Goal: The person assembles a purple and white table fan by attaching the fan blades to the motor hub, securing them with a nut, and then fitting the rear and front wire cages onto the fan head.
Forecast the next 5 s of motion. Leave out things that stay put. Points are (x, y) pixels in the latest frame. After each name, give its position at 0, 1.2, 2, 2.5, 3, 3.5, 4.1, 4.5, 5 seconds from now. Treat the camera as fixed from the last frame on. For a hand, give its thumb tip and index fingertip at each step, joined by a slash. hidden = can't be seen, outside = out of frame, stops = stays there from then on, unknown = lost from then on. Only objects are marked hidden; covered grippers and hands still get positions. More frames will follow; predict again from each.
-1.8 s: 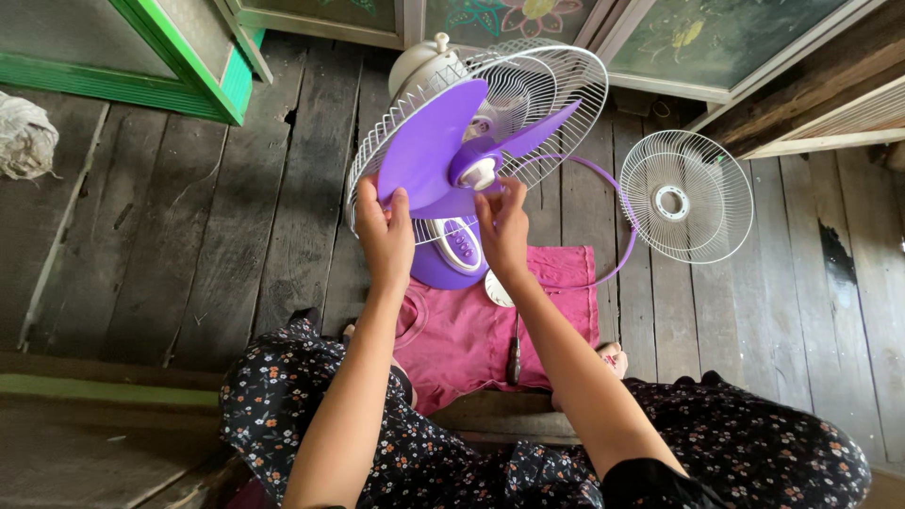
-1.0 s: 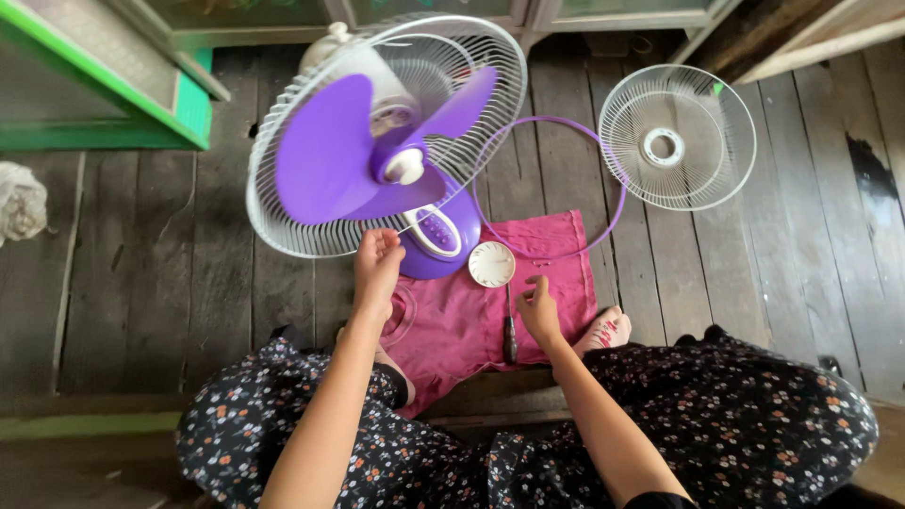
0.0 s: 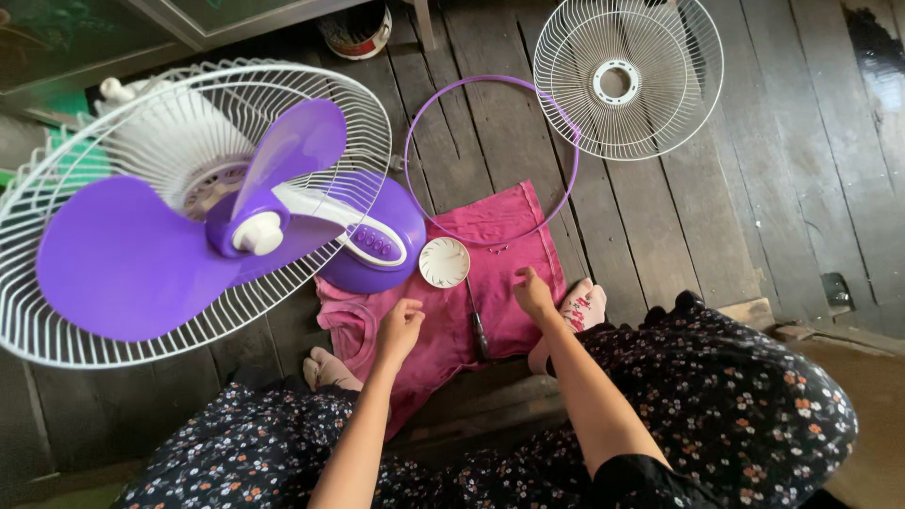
purple plastic rim ring: (492, 160) (474, 158) (453, 203) (436, 231) (422, 209) (391, 241) (396, 299) (389, 315) (381, 318)
left hand: (420, 313)/(419, 305) (409, 325)/(411, 316) (420, 305)/(425, 295) (491, 257)/(481, 238) (495, 226)/(498, 218) (432, 261)/(429, 241) (390, 327)/(397, 299) (377, 329)/(391, 310) (366, 329)/(391, 314)
right hand: (511, 282)/(516, 266) (523, 227)/(524, 229) (475, 283)/(467, 264) (443, 311)/(437, 287) (427, 346)/(417, 320) (468, 349)/(457, 327) (481, 362)/(468, 338) (480, 359)/(466, 342) (481, 350)/(468, 336)

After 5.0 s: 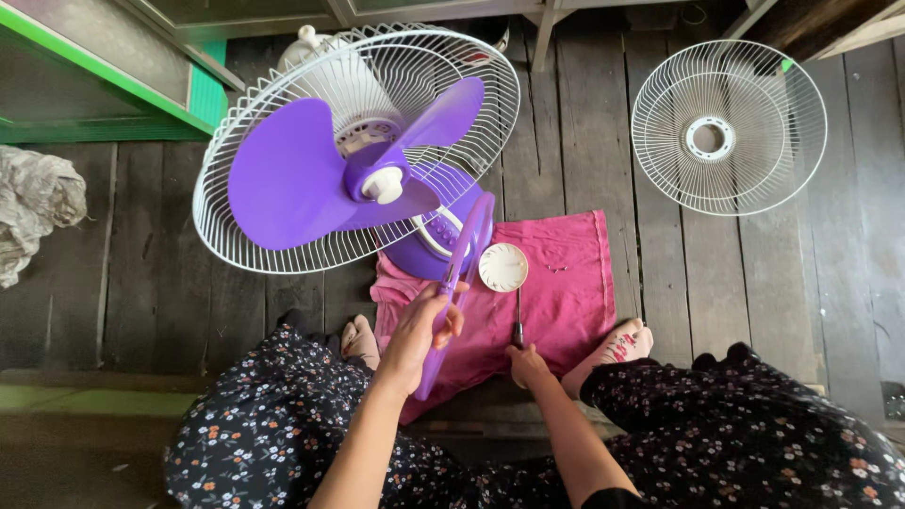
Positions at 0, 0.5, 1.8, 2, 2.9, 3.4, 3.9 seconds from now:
purple plastic rim ring: (455, 291) (459, 294) (472, 331) (473, 332) (473, 342) (448, 349) (450, 347)
black-handled screwdriver: (518, 324) (525, 320) (520, 435) (522, 439) (528, 438) (535, 436) (536, 441)
left hand: (441, 297)/(463, 290) (442, 294)/(471, 296) (496, 314)/(515, 305) stops
right hand: (514, 361)/(503, 345) (510, 360)/(508, 348) (549, 452)/(540, 427) (549, 451)/(539, 425) (556, 441)/(538, 425) (553, 445)/(547, 423) (567, 437)/(548, 423)

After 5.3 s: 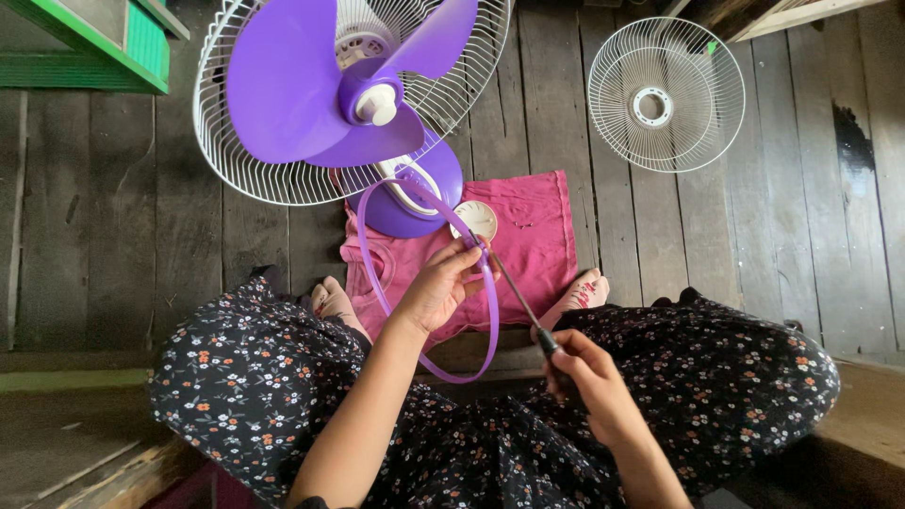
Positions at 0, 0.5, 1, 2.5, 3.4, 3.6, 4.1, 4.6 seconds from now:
purple plastic rim ring: (428, 279) (436, 262) (432, 225) (385, 129) (391, 86) (391, 83) (390, 101) (386, 107)
black-handled screwdriver: (537, 328) (517, 289) (508, 288) stops
left hand: (475, 248)/(485, 243) (453, 246)/(473, 239) (432, 251)/(441, 248) (209, 150)/(169, 101) (228, 75)/(203, 53) (230, 75)/(204, 53) (225, 91)/(204, 69) (212, 130)/(199, 106)
right hand: (558, 352)/(546, 348) (506, 284)/(514, 283) (492, 285)/(505, 285) (555, 55)/(552, 64) (542, 17)/(539, 23) (539, 6)/(536, 14) (527, 41)/(531, 47) (516, 77)/(519, 76)

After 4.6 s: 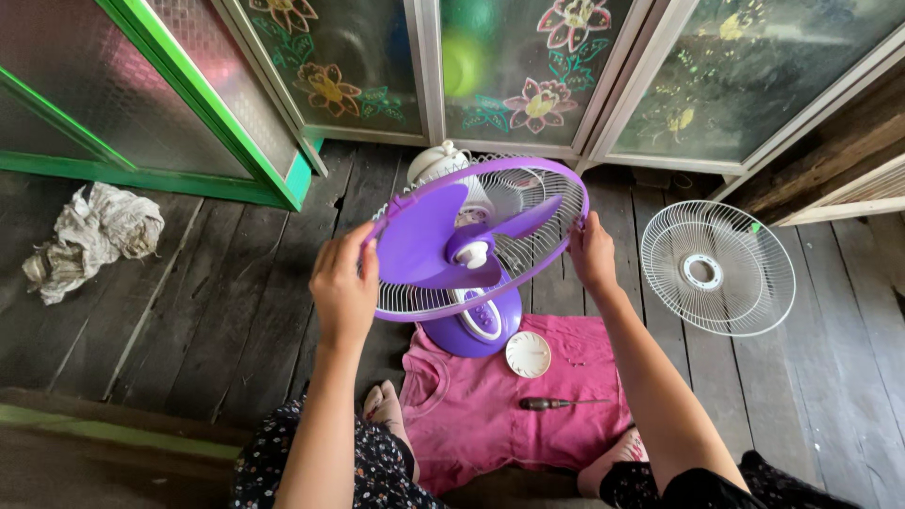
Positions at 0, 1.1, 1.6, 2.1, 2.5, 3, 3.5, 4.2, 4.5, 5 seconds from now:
purple plastic rim ring: (477, 238) (476, 226) (481, 224) (480, 223) (482, 222) (484, 221) (484, 224) (480, 223) (481, 222) (460, 226)
left hand: (368, 241)/(366, 226) (357, 264)/(351, 258) (358, 268)/(351, 260) (357, 268)/(351, 262) (358, 269)/(352, 265) (359, 270)/(353, 268) (356, 273)/(349, 268) (355, 271)/(345, 271) (357, 271)/(347, 270) (351, 277)/(341, 270)
right hand: (575, 225)/(577, 225) (496, 290)/(495, 284) (475, 296)/(473, 291) (462, 300)/(460, 294) (416, 308)/(415, 302) (415, 308)/(416, 302) (415, 307)/(415, 302) (466, 301)/(470, 286) (466, 300)/(467, 285) (551, 254)/(560, 245)

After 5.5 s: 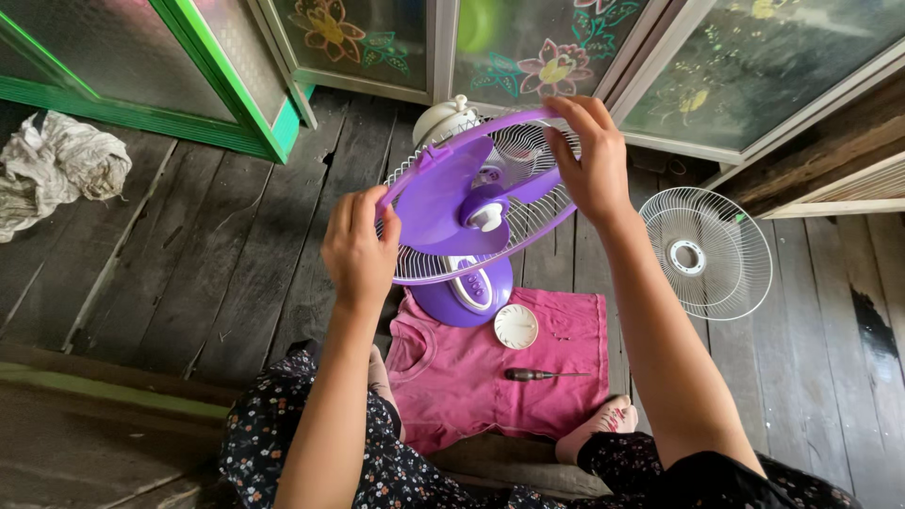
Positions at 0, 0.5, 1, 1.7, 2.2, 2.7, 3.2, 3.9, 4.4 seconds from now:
left hand: (384, 205)/(380, 190) (386, 204)/(380, 195) (382, 215)/(368, 193) (375, 213)/(366, 202) (381, 209)/(372, 198) (369, 224)/(358, 222) (372, 213)/(364, 210) (358, 197)/(350, 198) (359, 221)/(342, 203)
right hand: (553, 129)/(555, 99) (554, 131)/(559, 111) (587, 237)/(598, 217) (602, 146)/(603, 137) (603, 151)/(605, 145) (598, 167)/(599, 161) (600, 171)/(598, 170) (597, 186)/(598, 184) (578, 238)/(584, 213)

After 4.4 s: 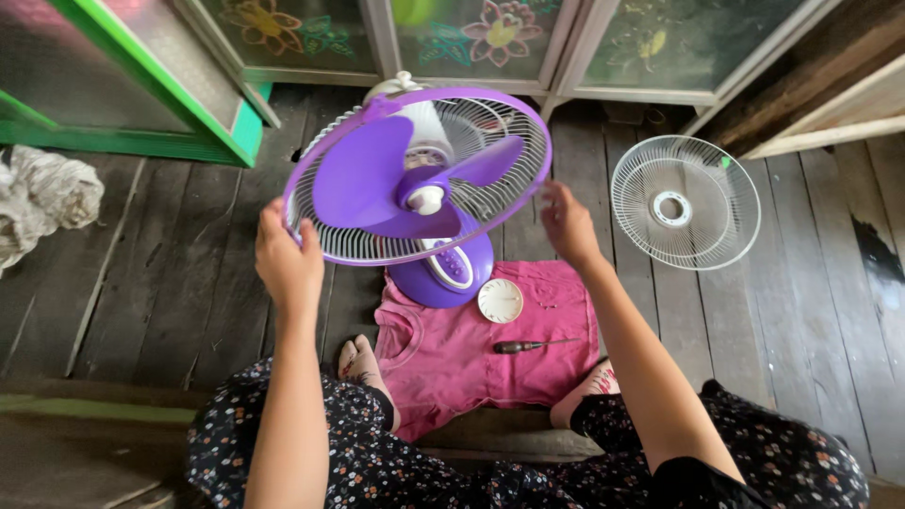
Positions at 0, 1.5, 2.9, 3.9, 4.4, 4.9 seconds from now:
purple plastic rim ring: (417, 175) (422, 161) (435, 150) stops
white blade nut: (426, 199) (426, 199) (409, 175) (407, 174) (402, 173) (410, 176)
left hand: (306, 220)/(284, 205) (328, 201)/(329, 210) (347, 186)/(343, 195) (351, 191)/(347, 198) stops
right hand: (545, 209)/(548, 182) (540, 173)/(540, 169) (438, 176)/(453, 181) (439, 172)/(449, 181) (434, 169)/(453, 170) (446, 165)/(453, 178)

